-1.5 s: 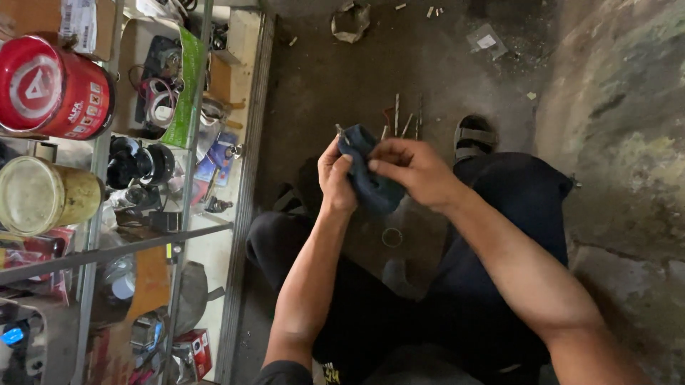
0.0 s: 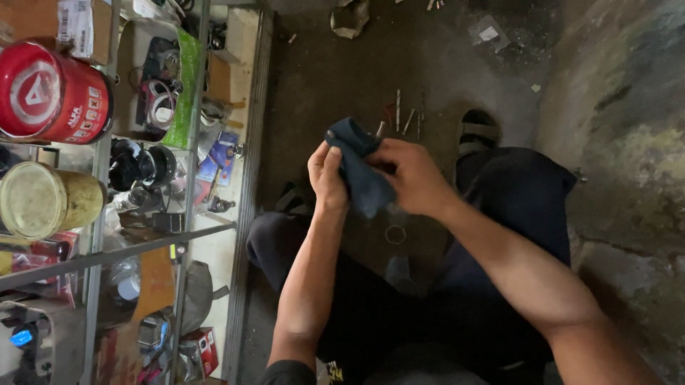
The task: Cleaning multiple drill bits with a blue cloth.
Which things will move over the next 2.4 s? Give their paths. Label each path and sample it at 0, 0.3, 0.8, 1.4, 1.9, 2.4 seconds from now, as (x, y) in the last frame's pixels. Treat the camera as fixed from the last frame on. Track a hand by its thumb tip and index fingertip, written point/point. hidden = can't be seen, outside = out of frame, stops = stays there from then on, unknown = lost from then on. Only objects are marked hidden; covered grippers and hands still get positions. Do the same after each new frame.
blue cloth: (361, 169) (358, 170) (358, 171) (320, 153) (345, 151) (350, 164)
thick silver drill bit: (378, 137) (381, 137) (376, 140) (359, 153) (376, 117) (380, 111)
left hand: (337, 148)/(345, 139) (330, 149)/(345, 140) (325, 152)/(347, 137) (279, 138)/(303, 118) (299, 140)/(336, 119) (309, 140)/(348, 127)
right hand: (371, 175)/(364, 164) (369, 178)/(365, 164) (368, 177)/(358, 170) (370, 172)/(376, 161) (381, 146)/(379, 146) (391, 139)/(380, 143)

